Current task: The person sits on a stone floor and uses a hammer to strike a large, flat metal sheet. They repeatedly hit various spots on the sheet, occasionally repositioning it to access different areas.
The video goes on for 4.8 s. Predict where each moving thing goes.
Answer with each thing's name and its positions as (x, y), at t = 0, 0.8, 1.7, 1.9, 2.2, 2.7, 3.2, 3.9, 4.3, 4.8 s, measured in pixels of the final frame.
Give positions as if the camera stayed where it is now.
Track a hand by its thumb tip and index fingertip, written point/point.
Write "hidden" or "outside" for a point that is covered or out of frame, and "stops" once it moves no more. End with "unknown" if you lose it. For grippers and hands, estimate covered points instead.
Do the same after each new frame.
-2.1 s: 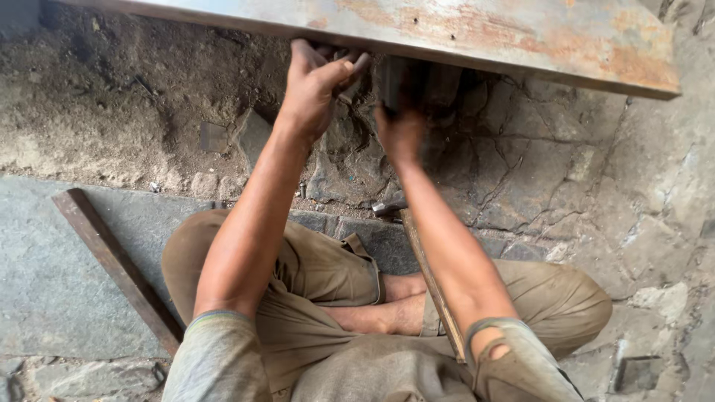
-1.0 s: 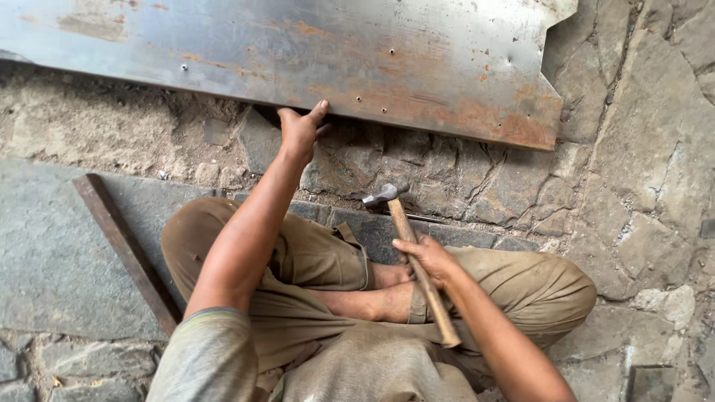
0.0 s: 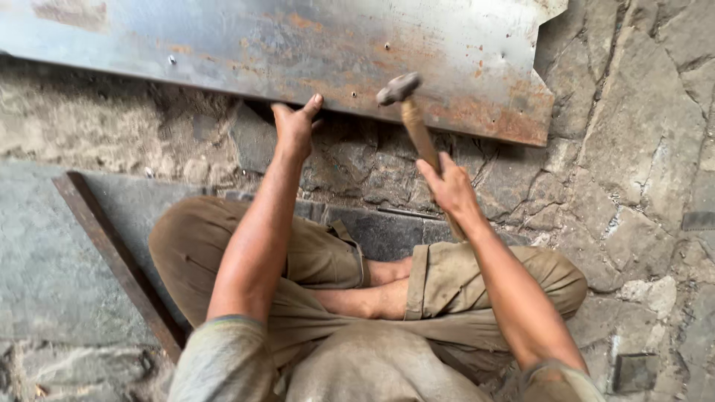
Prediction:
large rusty metal sheet: (296, 47) (307, 60) (293, 68) (281, 78) (287, 79) (286, 78) (284, 99) (274, 96) (274, 96) (280, 94)
wooden-handled ball-peen hammer: (423, 143) (631, 178) (449, 134) (459, 133) (569, 180) (415, 142) (582, 127) (417, 134) (542, 83) (448, 100)
left hand: (317, 97)/(294, 95) (334, 111)/(314, 110) (318, 140)/(300, 135) (306, 148)/(288, 149) (307, 145)/(288, 147) (308, 144)/(290, 148) (297, 175)/(279, 183) (296, 180)/(264, 194) (294, 187)/(261, 203) (297, 185)/(262, 202)
right hand: (424, 166)/(430, 172) (542, 195)/(528, 167) (442, 169)/(441, 169) (462, 171)/(453, 173) (475, 178)/(470, 156) (425, 163)/(430, 167) (531, 182)/(512, 163) (422, 149)/(430, 155) (480, 131)/(471, 123) (444, 127)/(448, 124)

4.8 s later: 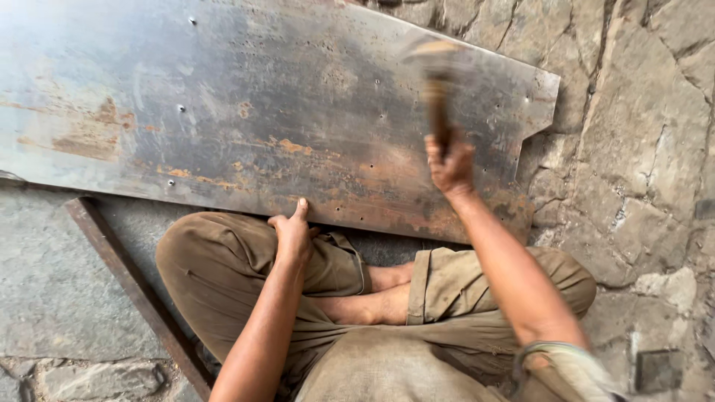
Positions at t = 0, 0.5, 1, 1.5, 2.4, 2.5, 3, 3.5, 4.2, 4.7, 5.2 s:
large rusty metal sheet: (279, 114) (254, 105) (270, 52) (325, 29) (354, 21) (352, 22) (345, 25) (324, 51) (293, 49) (304, 50) (307, 59)
wooden-handled ball-peen hammer: (439, 109) (436, 141) (463, 326) (463, 326) (463, 326) (463, 326) (463, 326) (463, 326) (467, 129) (420, 113) (453, 124)
left hand: (301, 201)/(270, 219) (302, 199)/(276, 208) (353, 166)/(339, 160) (342, 109)/(344, 97) (304, 46)/(297, 58) (308, 37)/(301, 48) (305, 53)/(296, 64) (264, 88)/(252, 94) (315, 97)/(296, 99) (316, 97)/(300, 101) (313, 129)/(303, 127)
right hand: (439, 135)/(444, 130) (432, 159)/(433, 166) (460, 246)/(445, 251) (508, 97)/(498, 97) (449, 133)/(474, 108) (389, 149)/(412, 106) (347, 117)/(377, 86) (499, 320)/(521, 311) (468, 176)/(462, 169) (419, 155)/(424, 151) (441, 162)/(439, 165)

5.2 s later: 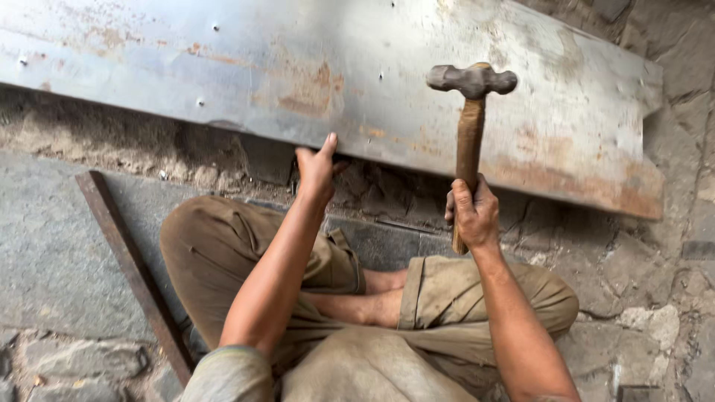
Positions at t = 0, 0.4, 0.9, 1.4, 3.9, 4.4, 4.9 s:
large rusty metal sheet: (335, 73) (323, 100) (318, 104) (377, 97) hidden hidden (541, 2)
wooden-handled ball-peen hammer: (469, 145) (561, 147) (448, 140) (433, 233) (412, 219) stops
long rusty iron bar: (139, 277) (139, 277) (139, 277) (173, 270) hidden hidden hidden
small dark iron block: hidden hidden hidden hidden (422, 78) (413, 73) (413, 49)
left hand: (331, 138)/(321, 134) (322, 171)/(305, 170) (321, 165)/(303, 171) (160, 236)/(120, 250) unknown
right hand: (454, 180)/(450, 183) (499, 197)/(492, 183) (424, 175)/(432, 171) (437, 230)/(434, 244) (404, 95)/(433, 82) (395, 81)/(424, 73) (377, 117)/(414, 94)

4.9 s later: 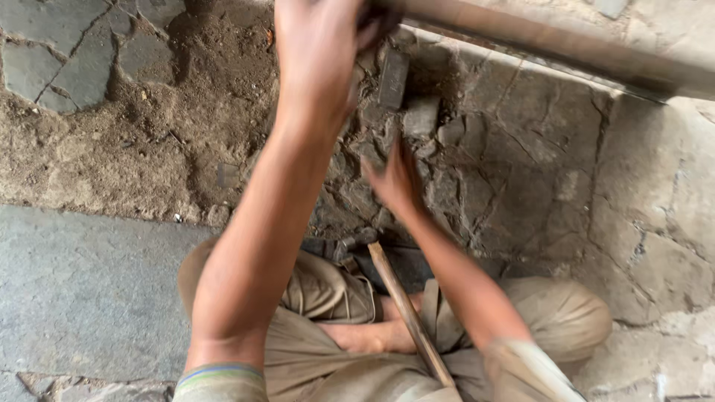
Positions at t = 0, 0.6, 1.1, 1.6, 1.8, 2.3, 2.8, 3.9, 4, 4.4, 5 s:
large rusty metal sheet: (536, 39) (313, 137) (306, 149) (315, 149) (303, 144) (306, 153) (304, 145) (296, 128) (301, 133) (475, 84) (355, 109)
wooden-handled ball-peen hammer: (400, 301) (481, 365) outside (534, 139) (442, 156) (435, 189) (441, 186) outside stops
left hand: outside (330, 229)/(329, 226) (386, 144)/(377, 77) (385, 147)/(379, 75) (383, 143)/(375, 69) (384, 146)/(378, 74) (386, 146)/(378, 74) (76, 218)/(105, 206) (61, 213)/(92, 194) (134, 64)/(139, 33) (304, 195)/(301, 195)
right hand: (360, 161)/(402, 127) (465, 358)/(485, 309) (615, 282)/(587, 230) (502, 175)/(494, 168) (469, 160)/(470, 164) (459, 190)/(462, 192) (452, 177)/(462, 184) (410, 239)/(392, 241) (433, 244)/(419, 237) (667, 129)/(639, 125) (553, 211)/(542, 217)

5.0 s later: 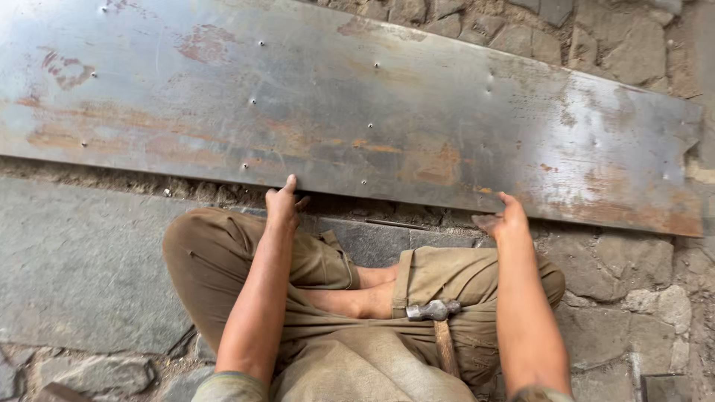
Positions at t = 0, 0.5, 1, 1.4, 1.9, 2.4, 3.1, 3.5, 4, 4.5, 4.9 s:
large rusty metal sheet: (335, 106) (339, 106) (322, 111) (321, 115) (326, 111) (333, 76) (323, 84) (326, 86) (375, 73) (365, 73) (365, 80)
wooden-handled ball-peen hammer: (444, 341) (447, 344) (258, 58) (342, 56) (385, 60) (415, 64) (342, 63) (354, 97) (290, 148) stops
small dark iron block: hidden hidden hidden hidden hidden hidden hidden hidden (378, 159) (358, 150) (342, 142)
left hand: (290, 178)/(287, 181) (288, 172)/(286, 179) (313, 185)/(305, 188) (308, 192)/(296, 197) (310, 189)/(296, 189) (315, 138)/(302, 137) (307, 143)/(290, 142) (310, 145)/(294, 145) (315, 124)/(295, 108) (313, 116)/(292, 94) (307, 114)/(290, 101)
right hand: (501, 190)/(495, 200) (451, 324)/(449, 329) (478, 184)/(471, 183) (406, 131)/(408, 139) (413, 136)/(417, 146) (451, 173)/(444, 178) (403, 148)/(407, 165) (412, 163)/(412, 180) (365, 183)/(386, 160) (354, 129)/(366, 121) (340, 150)/(349, 148)

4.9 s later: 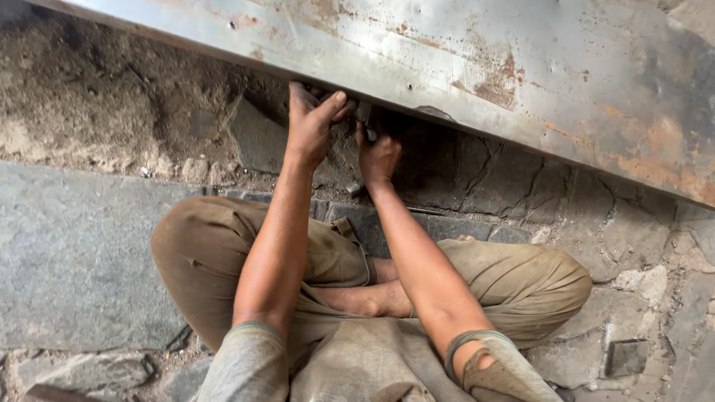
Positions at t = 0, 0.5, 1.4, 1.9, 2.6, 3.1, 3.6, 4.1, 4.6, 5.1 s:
large rusty metal sheet: (419, 54) (389, 59) (377, 62) (399, 56) (534, 65) (370, 71) (374, 70) (370, 67) (369, 70) (368, 100)
wooden-handled ball-peen hammer: (357, 190) (418, 245) (469, 158) (420, 232) (376, 255) (376, 255) (404, 228) (435, 150) (454, 142) (665, 204)
left hand: (340, 90)/(317, 66) (334, 102)/(307, 91) (328, 110)/(304, 104) (237, 72)/(238, 72) (325, 48)/(280, 55) (313, 121)/(300, 122) (311, 122)/(292, 120) (317, 119)/(297, 114) (316, 124)/(297, 124) (319, 180)/(303, 177)
right hand: (364, 126)/(373, 124) (376, 221)/(414, 184) (453, 197)/(457, 187) (435, 245)/(424, 258) (613, 179)/(591, 173) (526, 167)/(519, 169) (397, 250)/(403, 253) (437, 188)/(439, 191) (452, 185)/(448, 184) (572, 223)/(561, 188)

